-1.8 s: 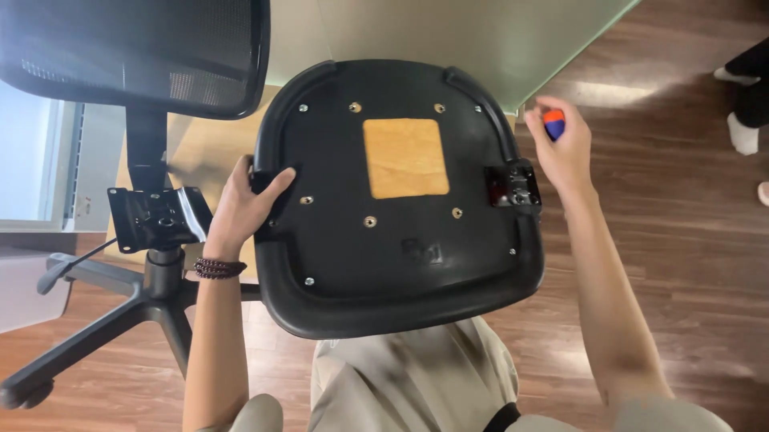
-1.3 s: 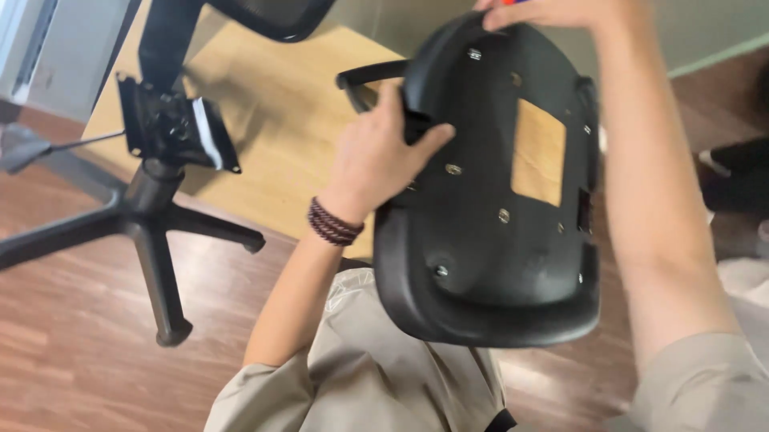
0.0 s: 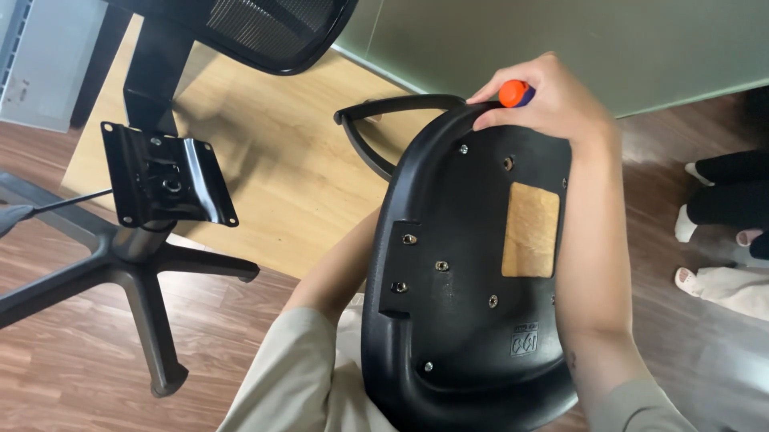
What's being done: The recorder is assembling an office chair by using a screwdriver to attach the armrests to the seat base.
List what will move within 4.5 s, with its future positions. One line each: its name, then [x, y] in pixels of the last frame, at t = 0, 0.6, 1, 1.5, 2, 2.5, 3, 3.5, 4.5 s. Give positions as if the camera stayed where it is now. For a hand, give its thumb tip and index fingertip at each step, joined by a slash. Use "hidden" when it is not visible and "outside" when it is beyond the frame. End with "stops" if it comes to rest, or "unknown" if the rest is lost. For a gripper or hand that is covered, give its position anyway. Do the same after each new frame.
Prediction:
black chair seat with wooden square patch: [493, 266] [505, 278] [517, 283] [521, 285] [525, 289] [516, 283] [516, 280] [514, 276] [508, 262]
orange and blue screwdriver: [521, 94] [509, 112] [512, 115] [512, 117] [517, 114] [512, 102] [504, 94] [498, 95] [484, 92]
black loop armrest with metal bracket: [390, 130] [390, 130] [390, 130] [370, 120] [351, 119] [345, 213] [382, 250] [378, 252] [364, 236]
left hand: [435, 188]/[436, 169] [428, 184]/[427, 172] [407, 183]/[409, 178] [388, 155]/[372, 143] [319, 98]/[312, 109] [281, 195]/[295, 200] [356, 231]/[348, 236] [379, 253]/[349, 219] [369, 235]/[357, 210]
right hand: [478, 126]/[477, 98] [470, 137]/[472, 114] [473, 143]/[479, 125] [474, 147]/[477, 127] [477, 145]/[479, 122] [471, 133]/[476, 111] [465, 127]/[472, 105] [460, 125]/[467, 106] [449, 121]/[459, 101]

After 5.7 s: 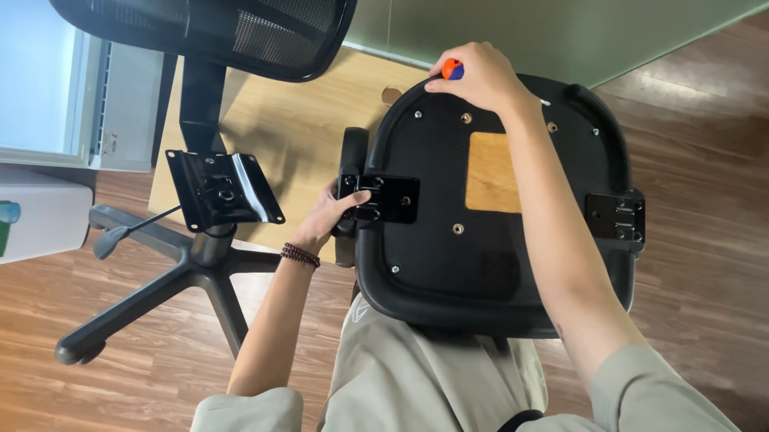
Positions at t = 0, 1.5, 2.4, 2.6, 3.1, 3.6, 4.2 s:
black chair seat with wooden square patch: [495, 212] [480, 200] [488, 201] [487, 199] [484, 198] [502, 205] [506, 208]
orange and blue screwdriver: [455, 71] hidden hidden hidden [580, 339] [464, 210] [408, 178]
black loop armrest with metal bracket: [351, 190] [334, 187] [341, 183] [340, 182] [338, 180] [350, 190] [357, 192]
left hand: [367, 195]/[362, 178] [343, 192]/[344, 187] [351, 194]/[351, 183] [352, 192]/[352, 182] [350, 190]/[351, 179] [364, 197]/[362, 178] [377, 202]/[371, 179]
right hand: [428, 91]/[435, 76] [487, 294]/[486, 285] [496, 328]/[496, 321] [507, 341]/[508, 334] [548, 354]/[555, 348] [435, 219]/[436, 207] [390, 195]/[389, 182]

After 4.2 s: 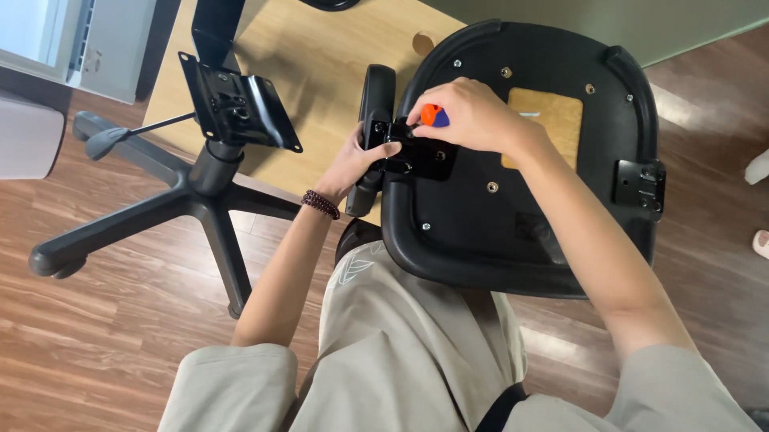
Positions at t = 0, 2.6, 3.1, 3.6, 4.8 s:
orange and blue screwdriver: [439, 118] [543, 3] outside [549, 11] [422, 98]
right hand: [417, 134]/[416, 121] [510, 30]/[541, 2] [522, 25]/[559, 3] [513, 27]/[530, 2] [406, 118]/[404, 104]

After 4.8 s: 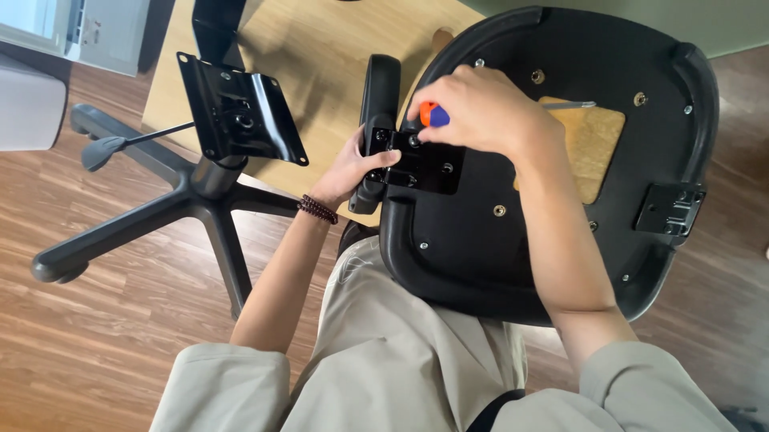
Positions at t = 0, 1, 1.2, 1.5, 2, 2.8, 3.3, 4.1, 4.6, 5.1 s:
orange and blue screwdriver: [439, 116] [440, 129] [433, 129] [428, 131] [434, 133] [435, 135] [434, 134] [454, 116] [470, 84] [444, 90]
right hand: [420, 138]/[418, 121] [426, 154]/[423, 140] [417, 153]/[419, 139] [411, 150]/[425, 135] [421, 155]/[417, 143] [424, 155]/[422, 142] [426, 157]/[428, 142] [435, 141]/[429, 115] [447, 105]/[465, 50] [424, 112]/[435, 63]

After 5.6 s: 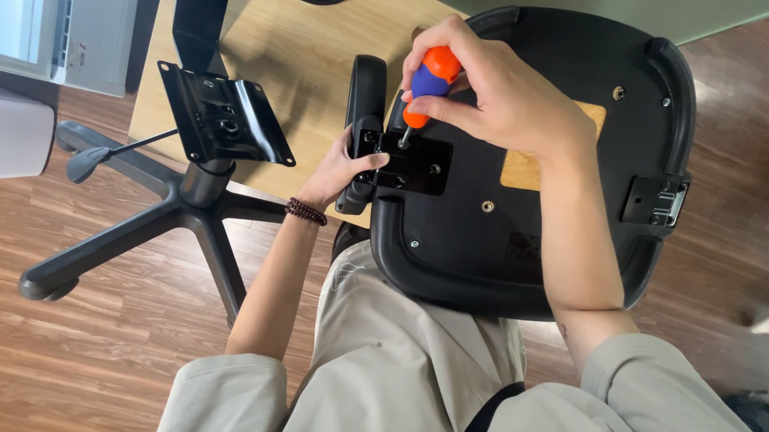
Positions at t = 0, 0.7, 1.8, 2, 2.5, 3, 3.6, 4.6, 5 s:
orange and blue screwdriver: [429, 85] [417, 145] [407, 144] [410, 138] [432, 147] [438, 142] [412, 126] [429, 132] [430, 146]
right hand: [411, 113]/[419, 65] [423, 159]/[386, 136] [413, 161]/[384, 135] [413, 163]/[390, 128] [449, 178]/[422, 141] [459, 171]/[433, 130] [419, 144]/[408, 103] [421, 148]/[437, 111] [437, 157]/[414, 125]

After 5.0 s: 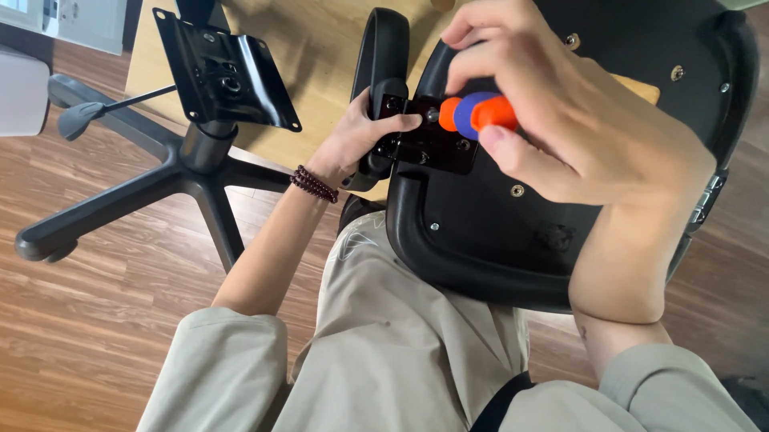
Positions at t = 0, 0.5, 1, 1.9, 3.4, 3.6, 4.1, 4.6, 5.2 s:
orange and blue screwdriver: [471, 115] [475, 65] [465, 90] [453, 121] [422, 135] [428, 127] [465, 98] [461, 95] [480, 87]
right hand: [477, 129]/[456, 89] [454, 93]/[436, 31] [459, 103]/[467, 48] [451, 147]/[433, 115] [443, 153]/[430, 102] [445, 147]/[436, 97] [468, 139]/[461, 64] [441, 121]/[464, 71] [455, 113]/[471, 60]

